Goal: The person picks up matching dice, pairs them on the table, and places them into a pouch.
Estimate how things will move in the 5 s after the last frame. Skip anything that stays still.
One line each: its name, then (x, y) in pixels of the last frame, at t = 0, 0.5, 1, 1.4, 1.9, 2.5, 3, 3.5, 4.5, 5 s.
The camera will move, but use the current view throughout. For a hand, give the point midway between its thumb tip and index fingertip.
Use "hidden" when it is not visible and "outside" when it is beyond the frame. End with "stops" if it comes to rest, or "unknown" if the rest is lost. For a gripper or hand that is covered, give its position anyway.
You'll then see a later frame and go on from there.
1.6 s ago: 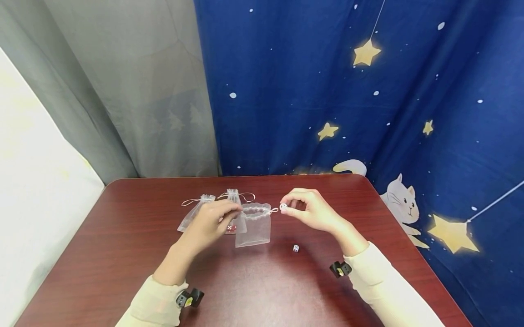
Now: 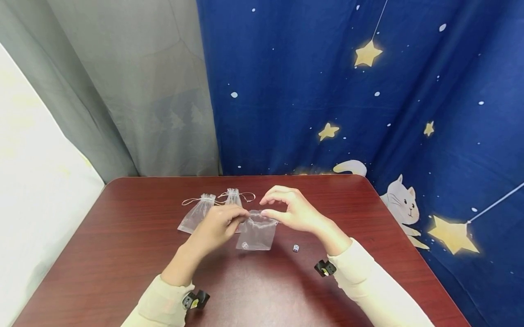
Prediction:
small white die with blue pips: (296, 248) (296, 248) (296, 248) (296, 248) (296, 248) (296, 248) (295, 247) (295, 246) (294, 237) (290, 224)
right hand: (257, 211) (269, 210) (284, 214) (290, 220) (290, 231) (289, 241) (288, 246) (287, 250) (286, 241) (281, 228)

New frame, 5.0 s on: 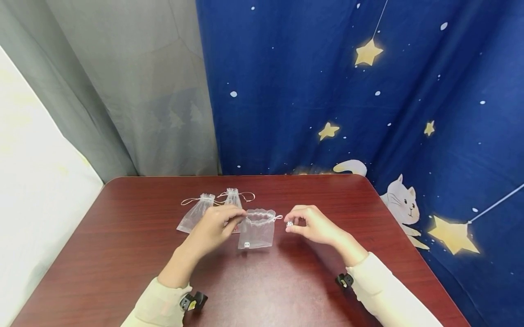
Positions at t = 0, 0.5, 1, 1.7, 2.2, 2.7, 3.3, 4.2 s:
small white die: (246, 244) (245, 244) (245, 244) (248, 245) (249, 247) (246, 248) (252, 243) (259, 238)
small white die with blue pips: (290, 224) (286, 216) (284, 212) (278, 211) (269, 213) (252, 248) (259, 243) (264, 238)
right hand: (281, 228) (278, 220) (275, 216) (268, 214) (260, 216) (261, 217) (269, 220) (283, 212)

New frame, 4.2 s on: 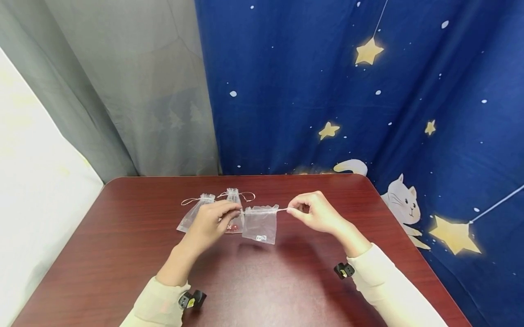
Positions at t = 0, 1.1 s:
small white die: (259, 238) (264, 228)
right hand: (283, 213) (296, 212)

